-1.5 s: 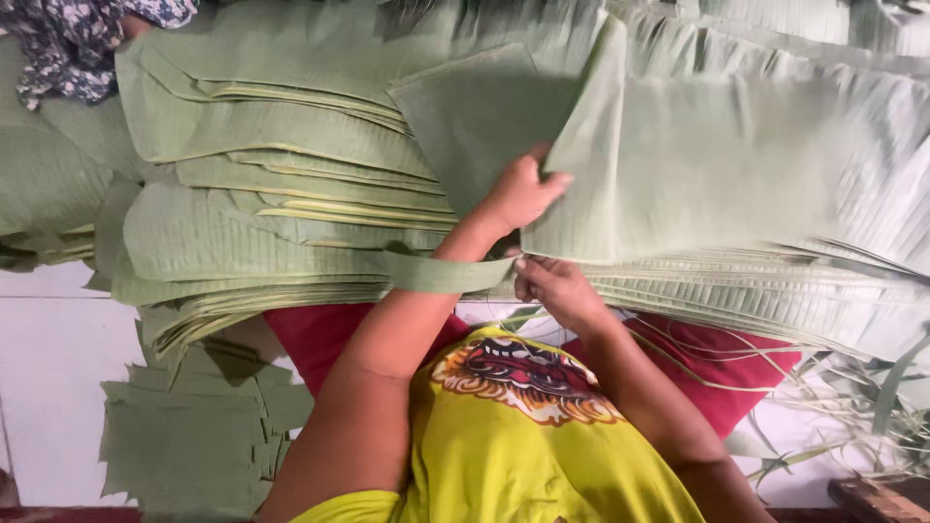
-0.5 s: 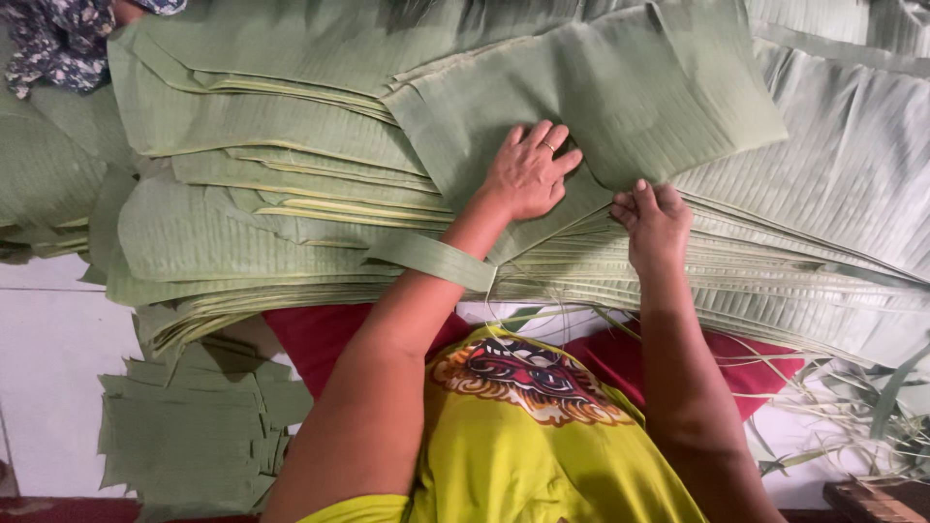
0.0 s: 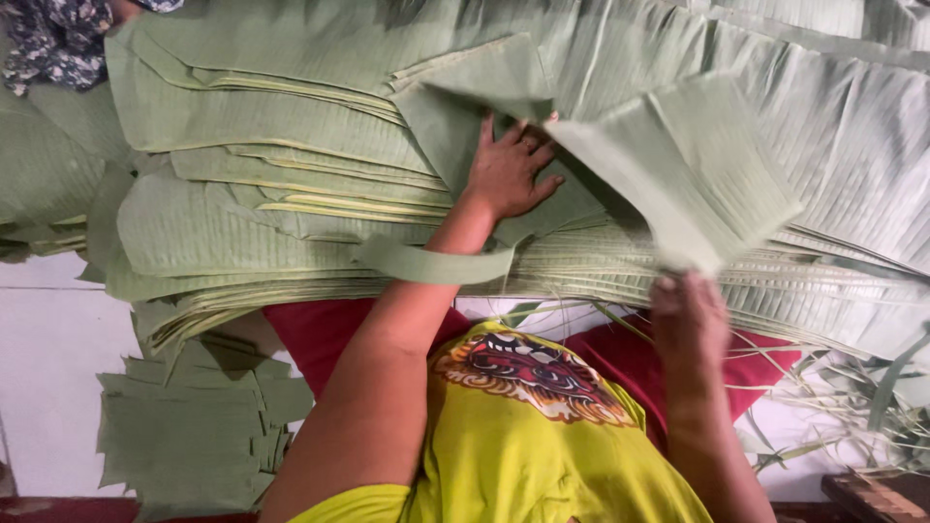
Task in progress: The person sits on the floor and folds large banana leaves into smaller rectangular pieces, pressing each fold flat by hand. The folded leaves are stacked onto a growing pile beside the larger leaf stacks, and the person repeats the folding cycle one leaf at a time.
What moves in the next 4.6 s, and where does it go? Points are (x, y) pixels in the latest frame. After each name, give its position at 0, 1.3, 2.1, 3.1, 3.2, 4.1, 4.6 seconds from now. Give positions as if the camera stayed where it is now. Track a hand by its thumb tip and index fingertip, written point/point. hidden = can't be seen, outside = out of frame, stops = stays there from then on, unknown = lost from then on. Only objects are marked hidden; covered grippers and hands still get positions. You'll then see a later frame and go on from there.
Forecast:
banana leaf sheet trimmed to a narrow rectangle: (683, 167) (579, 150) (605, 113) (504, 122) (505, 122) (451, 138) (446, 139)
stack of rectangular banana leaf pieces: (480, 116) (480, 116) (480, 116) (480, 116) (480, 116) (505, 162) (498, 157)
thin banana leaf strip: (433, 264) (433, 264) (433, 264) (466, 232) (499, 230) hidden hidden
left hand: (561, 182)/(564, 137) (558, 175)/(566, 133) (574, 162)/(583, 154) (477, 109)/(474, 98) (478, 108)/(469, 94) (433, 139)/(405, 105) (431, 141)/(407, 108)
right hand: (694, 271)/(690, 269) (638, 202)/(633, 199) (589, 249)/(586, 239) (546, 291)/(544, 280) (612, 293)/(606, 285) (595, 189)/(610, 177) (565, 198)/(576, 189)

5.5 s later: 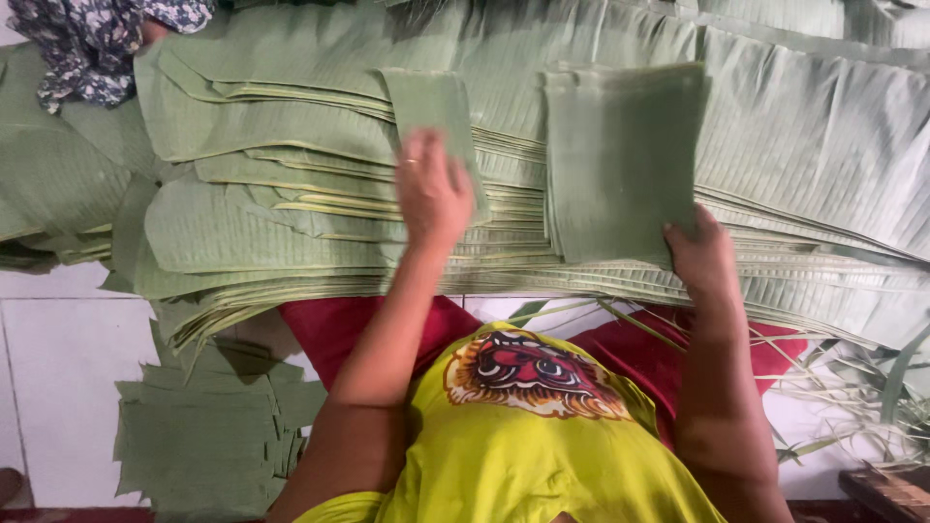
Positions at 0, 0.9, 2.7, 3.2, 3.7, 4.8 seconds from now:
banana leaf sheet trimmed to a narrow rectangle: (433, 134) (439, 148) (439, 148) (439, 148) (456, 164) (126, 181)
stack of rectangular banana leaf pieces: (622, 163) (597, 221) outside outside outside hidden
rounded banana leaf end piece: hidden hidden (567, 187) (590, 172) outside hidden
left hand: (457, 168)/(441, 139) (538, 191)/(549, 168) outside (429, 166)/(400, 145) (402, 179)/(397, 159) (158, 240)/(138, 230)
right hand: (664, 225)/(675, 201) (625, 208)/(599, 193) (602, 249)/(599, 242) (666, 229)/(663, 222) (923, 47)/(929, 30) (612, 166)/(620, 134)

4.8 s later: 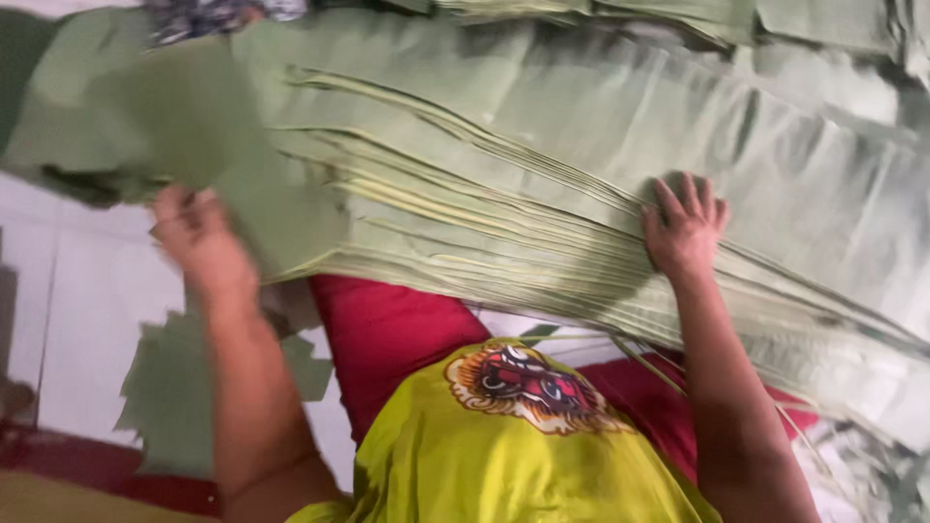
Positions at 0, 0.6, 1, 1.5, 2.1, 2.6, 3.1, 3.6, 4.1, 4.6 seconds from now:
banana leaf sheet trimmed to a narrow rectangle: (203, 138) (185, 394) hidden hidden hidden hidden hidden hidden hidden hidden
bundle of long banana leaves: (596, 131) (596, 131) (596, 131) (585, 135) (557, 206) (572, 200) (569, 210) stops
long pale banana leaf: hidden hidden hidden hidden (563, 196) (576, 179) (583, 185) (573, 182) (604, 181) (720, 199)
left hand: (210, 201)/(195, 189) (170, 403)/(159, 403) (258, 210)/(205, 176) (426, 96)/(447, 70) (359, 238)/(363, 200) (437, 248)/(437, 239) (459, 256)/(461, 245) (475, 249)/(478, 233) (504, 251)/(527, 223) (616, 266)/(624, 238)
right hand: (646, 211)/(659, 182) (662, 199)/(674, 176) (638, 206)/(662, 171) (707, 230)/(707, 176) (756, 281)/(745, 242) (759, 285)/(759, 239) (570, 269)/(556, 262) (570, 273)/(555, 267) (761, 249)/(745, 253) (648, 265)/(641, 271)

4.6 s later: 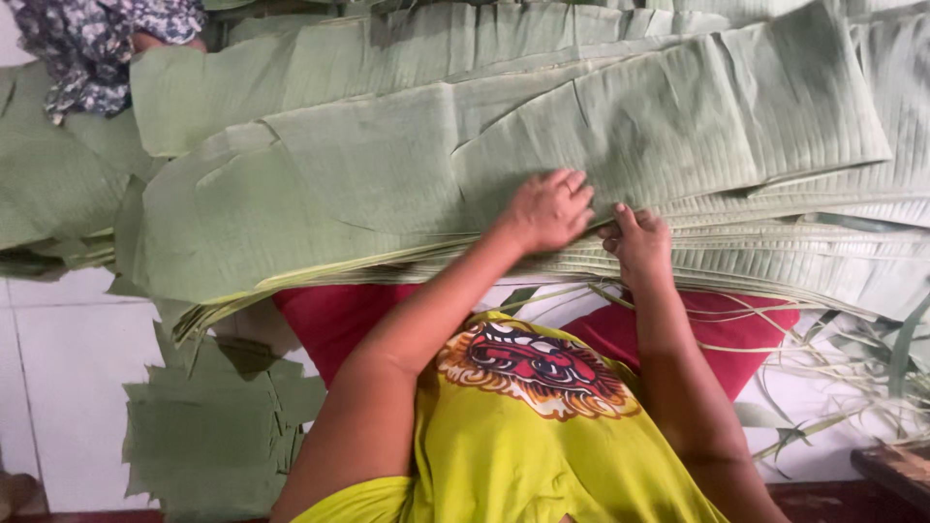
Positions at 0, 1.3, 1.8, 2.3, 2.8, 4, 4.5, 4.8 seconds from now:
long pale banana leaf: (668, 128) (637, 134) (639, 142) (642, 135) (655, 135) (700, 145) (770, 153) (729, 157)
left hand: (583, 217)/(585, 188) (555, 178)/(570, 142) (555, 185)/(566, 149) (569, 209)/(581, 191) (517, 67)/(508, 41) (563, 206)/(589, 185) (581, 208)/(608, 162) (526, 79)/(507, 43)
right hand: (614, 208)/(609, 216) (489, 270)/(485, 284) (689, 337)/(689, 327) (631, 211)/(625, 208) (589, 293)/(586, 283) (630, 256)/(627, 248) (741, 249)/(743, 240) (567, 262)/(549, 278)

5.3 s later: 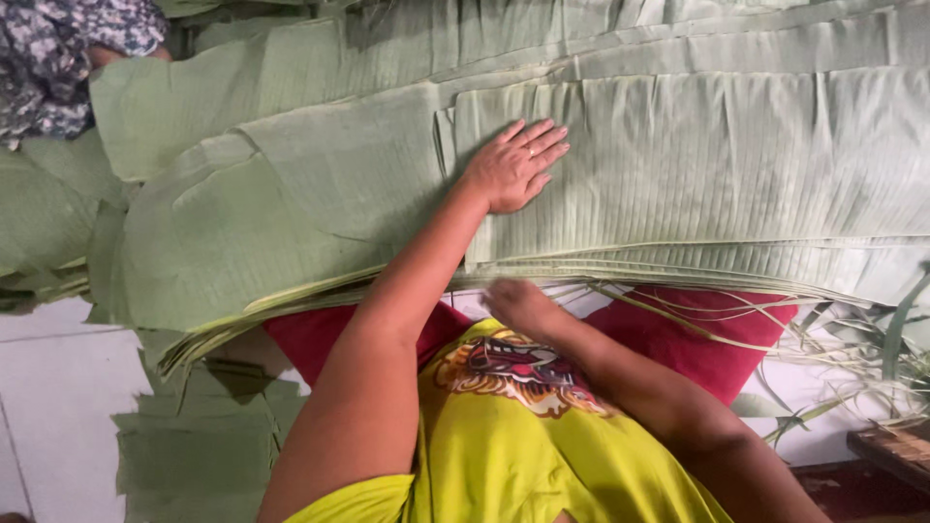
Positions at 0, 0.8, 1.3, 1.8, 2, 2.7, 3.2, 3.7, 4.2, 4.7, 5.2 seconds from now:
long pale banana leaf: (690, 160) (749, 160) (695, 156) (817, 117) (700, 84) (666, 92) (666, 98) (659, 97) (700, 117) (634, 119) (620, 117)
left hand: (546, 178)/(565, 144) (566, 203)/(580, 145) (514, 94)/(498, 54) (577, 180)/(565, 118) (538, 117)/(519, 74) (536, 166)/(541, 122) (538, 168)/(542, 122) (565, 191)/(580, 169) (540, 93)/(525, 44) (541, 165)/(551, 126) (564, 185)/(584, 162)
right hand: (485, 309)/(488, 302) (723, 225)/(719, 238) (612, 226)/(617, 241) outside (657, 194)/(657, 229) (494, 283)/(486, 296) (692, 329)/(699, 335) (634, 185)/(627, 195) (638, 291)/(632, 292) (554, 302)/(555, 300) (663, 203)/(663, 190)

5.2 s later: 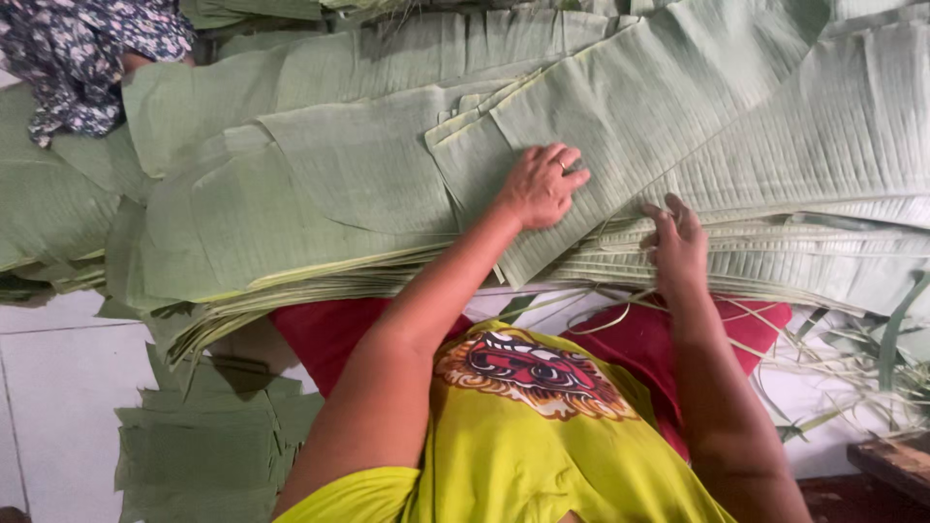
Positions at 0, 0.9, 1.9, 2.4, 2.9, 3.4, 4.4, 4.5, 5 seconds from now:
long pale banana leaf: (618, 131) (640, 163) (567, 140) (636, 143) (538, 183) (536, 186) (535, 186) (535, 186) (522, 177)
left hand: (565, 195)/(584, 174) (549, 102)/(541, 54) (564, 187)/(578, 166) (559, 192)/(557, 147) (555, 176)/(562, 136) (555, 177)/(558, 139) (548, 181)/(551, 141) (525, 185)/(515, 153) (468, 207)/(452, 222)
right hand: (660, 214)/(660, 201) (622, 302)/(618, 309) (658, 195)/(650, 188) (666, 231)/(662, 243) (538, 282)/(540, 290) (700, 287)/(704, 288) (844, 305)/(848, 304) (879, 310)/(891, 306) (576, 161)/(589, 156)

